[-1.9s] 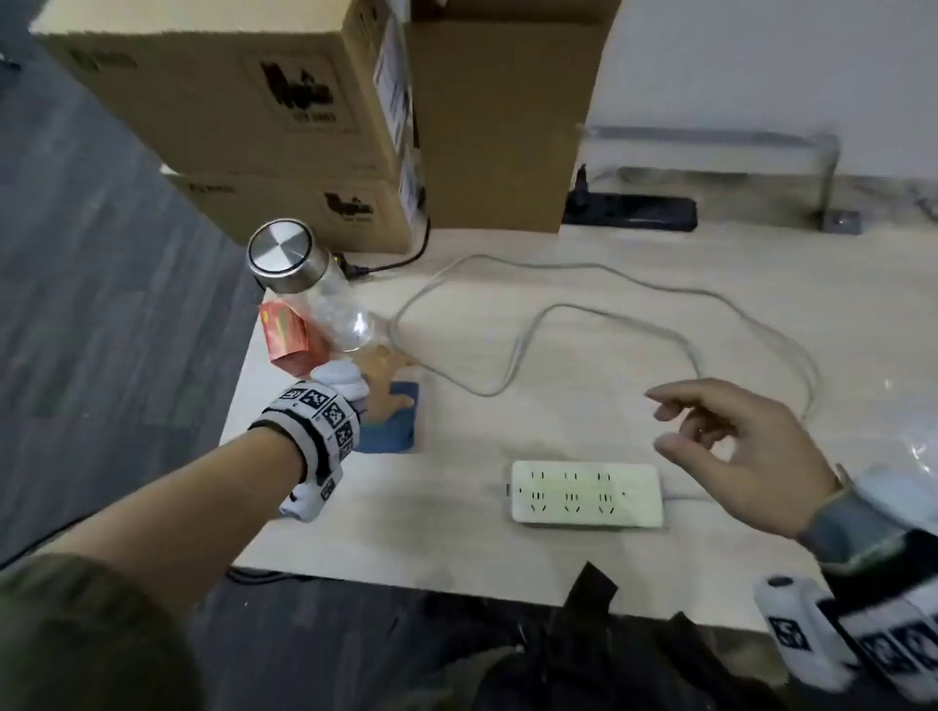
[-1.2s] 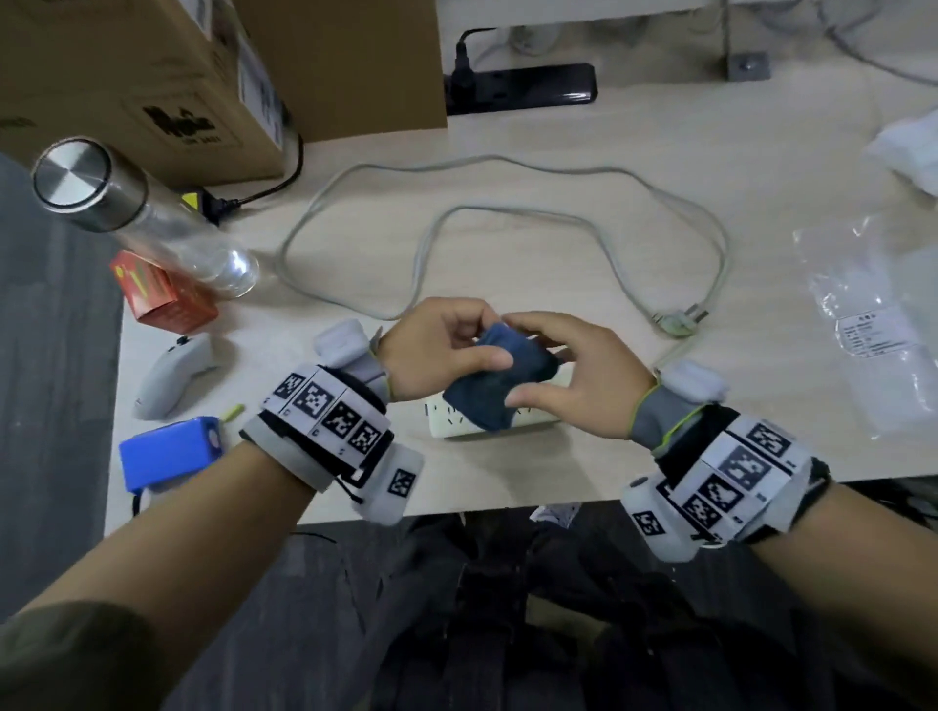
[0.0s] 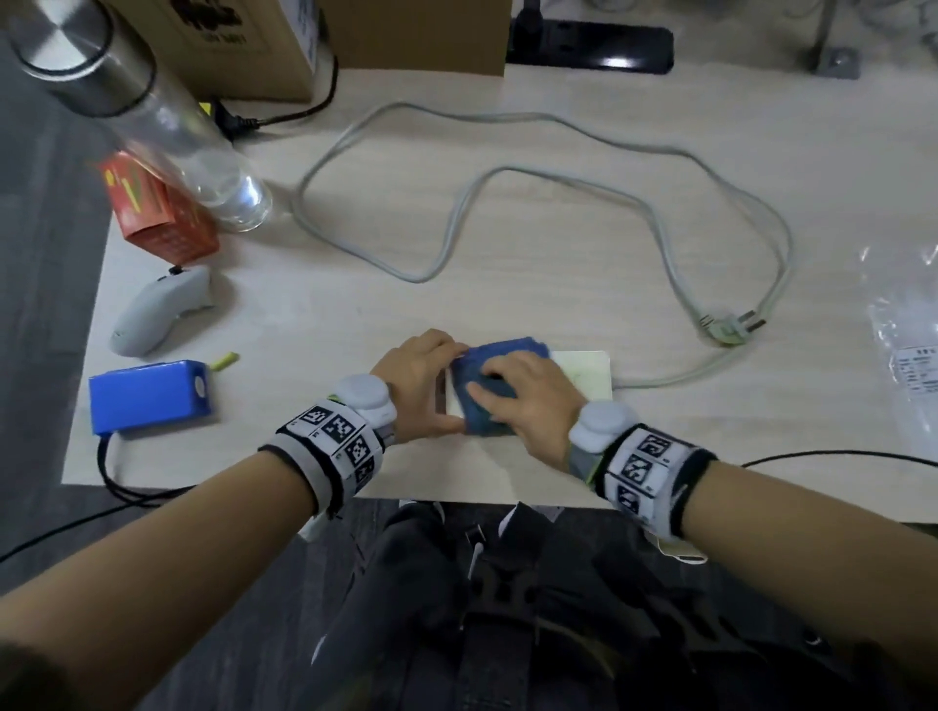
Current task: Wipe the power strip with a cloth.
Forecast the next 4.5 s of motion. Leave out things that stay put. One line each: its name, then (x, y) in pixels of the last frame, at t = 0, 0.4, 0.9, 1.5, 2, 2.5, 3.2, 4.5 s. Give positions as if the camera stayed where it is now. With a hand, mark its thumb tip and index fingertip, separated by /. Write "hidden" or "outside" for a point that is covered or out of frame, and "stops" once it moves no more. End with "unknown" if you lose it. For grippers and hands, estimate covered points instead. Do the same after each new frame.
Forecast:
blue cloth: (494, 381) (570, 381) (499, 379) (467, 380) (528, 377) (582, 381) (568, 388) (605, 331)
left hand: (474, 427)/(470, 359) (467, 424)/(468, 352) (468, 424)/(471, 353) (469, 429)/(463, 358) (464, 425)/(468, 353) (464, 423)/(465, 355) (463, 424)/(465, 355) (477, 363)/(454, 385)
right hand: (489, 404)/(472, 386) (584, 414)/(555, 379) (516, 419)/(490, 382) (480, 421)/(442, 395) (556, 410)/(515, 373) (595, 416)/(570, 376) (594, 420)/(573, 395) (622, 338)/(595, 327)

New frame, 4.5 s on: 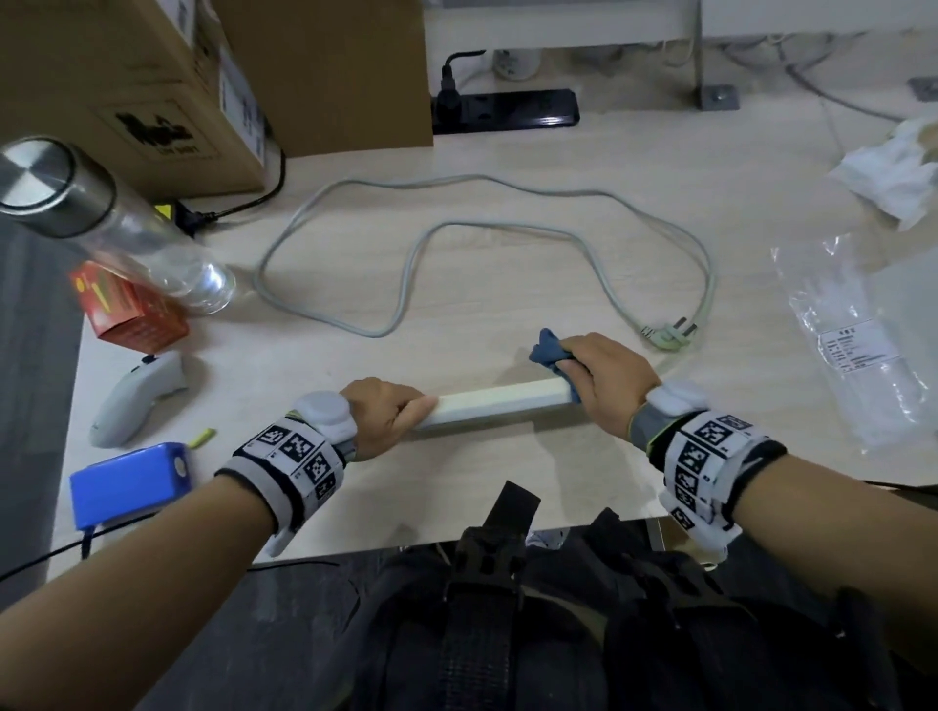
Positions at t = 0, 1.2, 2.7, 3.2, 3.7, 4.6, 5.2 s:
blue cloth: (553, 356) (558, 393) (505, 404) (492, 392) (412, 422) (499, 410) (433, 411)
left hand: (437, 403)/(423, 428) (422, 420)/(427, 396) (422, 446)/(419, 376) (422, 445)/(418, 378) (427, 442)/(421, 399) (425, 441)/(424, 378) (435, 443)/(423, 394)
right hand: (567, 361)/(545, 354) (582, 402)/(561, 375) (519, 411)/(512, 407) (514, 405)/(507, 398) (429, 442)/(415, 426) (534, 425)/(496, 393) (462, 432)/(440, 406)

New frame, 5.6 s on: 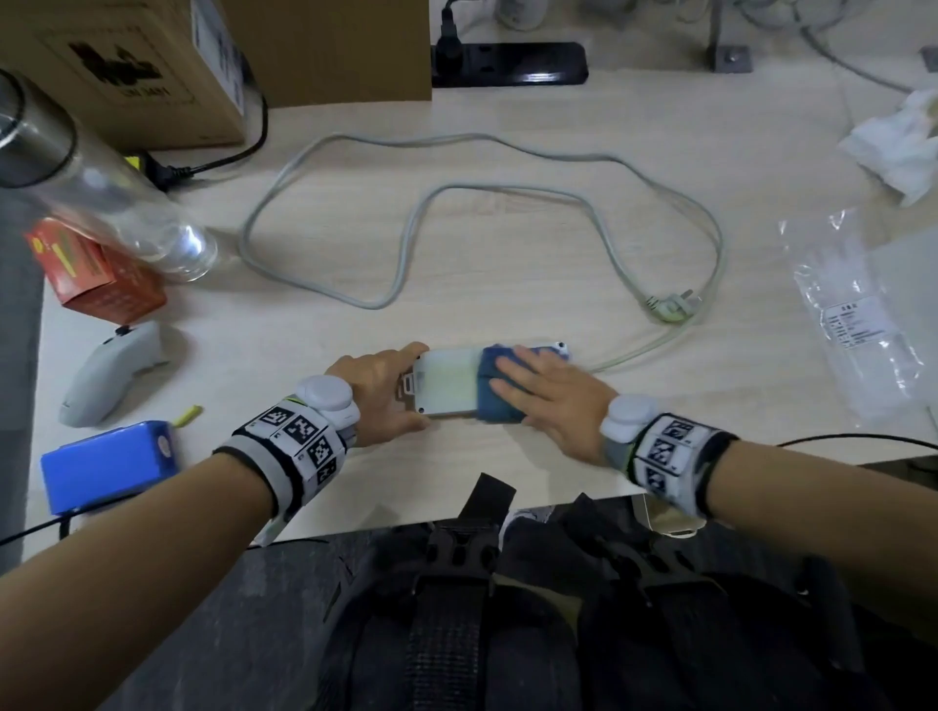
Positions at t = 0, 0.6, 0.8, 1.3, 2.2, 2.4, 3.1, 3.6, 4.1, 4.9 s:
blue cloth: (500, 384) (529, 383) (517, 375) (516, 353) (451, 334) (405, 334) (447, 330) (540, 326) (418, 333) (515, 331)
white power strip: (484, 381) (490, 415) (482, 399) (474, 377) (480, 336) (482, 336) (486, 335) (482, 337) (486, 335) (492, 342)
left hand: (434, 419)/(429, 356) (415, 388)/(408, 371) (457, 463)/(453, 383) (432, 410)/(436, 359) (414, 351)/(419, 321) (408, 349)/(415, 323) (419, 352)/(420, 324) (416, 350)/(419, 324) (420, 350)/(422, 327) (476, 370)/(470, 321)
right hand: (520, 412)/(498, 377) (546, 415)/(526, 370) (529, 420)/(512, 356) (525, 383)/(517, 344) (494, 351)/(464, 329) (420, 348)/(417, 341) (471, 349)/(460, 346) (564, 340)/(556, 337) (460, 367)/(441, 355) (544, 345)/(536, 351)

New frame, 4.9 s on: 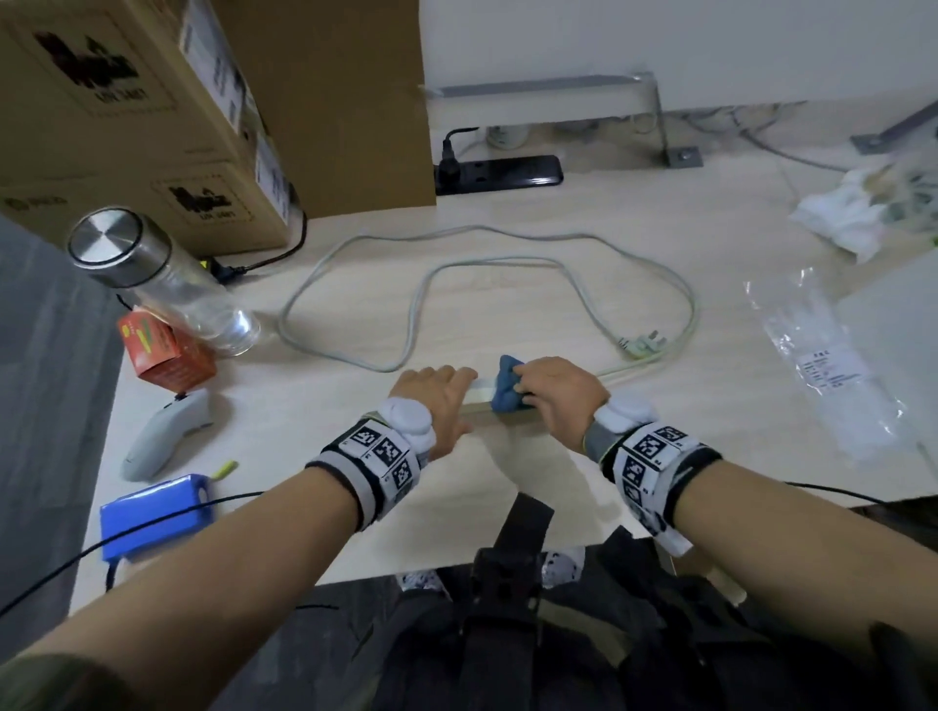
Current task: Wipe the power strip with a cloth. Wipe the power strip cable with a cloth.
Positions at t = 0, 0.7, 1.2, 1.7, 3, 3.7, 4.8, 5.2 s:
blue cloth: (507, 384) (675, 275) (608, 229) (566, 237) (586, 274) (638, 267) (596, 280) (631, 215)
white power strip: (488, 394) (624, 293) (678, 307) (612, 293) (551, 352) (495, 406) (380, 312) (380, 312)
left hand: (475, 420)/(469, 377) (513, 316)/(520, 298) (536, 325)/(545, 296) (551, 268)/(517, 297) (538, 341)/(495, 351) (542, 455)/(509, 418) (580, 339)/(587, 344) (580, 287)/(571, 334)
right hand: (533, 396)/(527, 402) (717, 267)/(697, 254) (616, 232)/(595, 233) (582, 211)/(558, 233) (599, 240)/(589, 267) (637, 228)/(654, 241) (600, 218)/(600, 264) (630, 155)/(651, 191)

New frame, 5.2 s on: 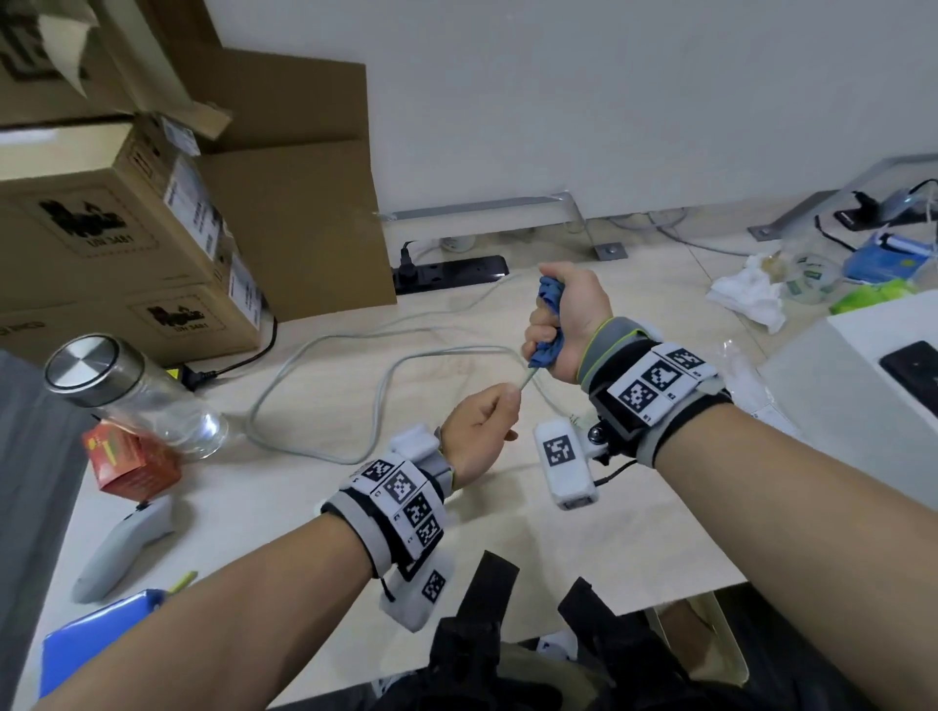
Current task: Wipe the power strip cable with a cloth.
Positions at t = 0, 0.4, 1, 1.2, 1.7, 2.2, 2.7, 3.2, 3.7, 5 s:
blue cloth: (547, 320) (623, 244) (503, 286) (477, 306) (533, 282) (476, 308) (505, 295) (501, 320) (475, 305) (504, 324)
grey power strip cable with plug: (374, 333) (515, 333) (423, 282) (415, 281) (447, 356) (444, 344) (426, 358) (457, 373) (455, 362) (487, 378)
left hand: (511, 382)/(507, 424) (419, 367)/(417, 419) (485, 337)/(485, 328) (461, 333)/(453, 381) (350, 406)/(314, 450) (429, 335)/(407, 386) (357, 377)/(356, 412) (426, 369)/(382, 407) (433, 361)/(440, 385) (478, 387)/(437, 416)
right hand: (540, 273)/(559, 301) (642, 188)/(643, 221) (527, 230)/(503, 274) (483, 246)/(468, 292) (550, 231)/(542, 255) (485, 252)/(476, 279) (529, 246)/(514, 272) (509, 270)/(510, 292) (498, 275)/(467, 285) (515, 283)/(518, 297)

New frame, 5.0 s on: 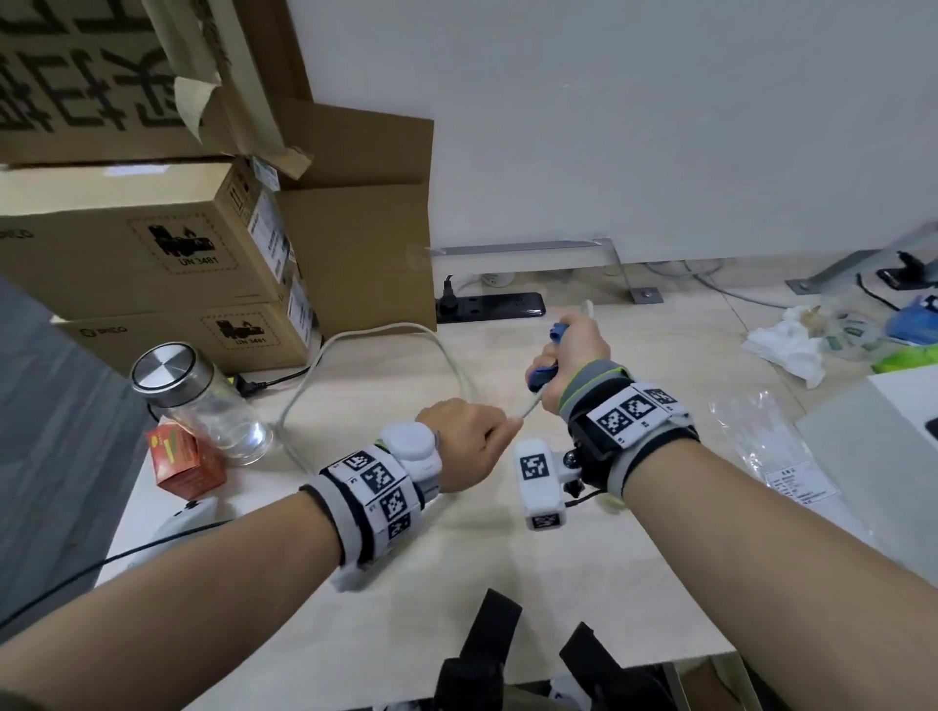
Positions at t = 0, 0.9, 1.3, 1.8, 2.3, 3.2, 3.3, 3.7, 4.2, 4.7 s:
blue cloth: (547, 361) (555, 351) (605, 328) (532, 356) (545, 369) (498, 371) (507, 376) (544, 363) (569, 256) (547, 279)
grey power strip cable with plug: (528, 410) (527, 389) (507, 404) (511, 383) (520, 450) (484, 363) (489, 370) (473, 361) (503, 364) (536, 339)
left hand: (519, 418)/(479, 443) (520, 388)/(477, 427) (426, 443)/(382, 475) (511, 374)/(509, 410) (482, 476)/(450, 477) (476, 358)/(492, 380) (483, 358)/(498, 392) (485, 335)/(495, 322) (505, 319)/(533, 323) (531, 341)/(544, 370)
right hand: (559, 323)/(562, 336) (568, 317)/(562, 329) (615, 301)/(618, 312) (534, 320)/(531, 337) (554, 345)/(554, 352) (508, 329)/(488, 358) (517, 332)/(499, 362) (558, 319)/(539, 342) (609, 219)/(563, 253) (531, 256)/(526, 274)

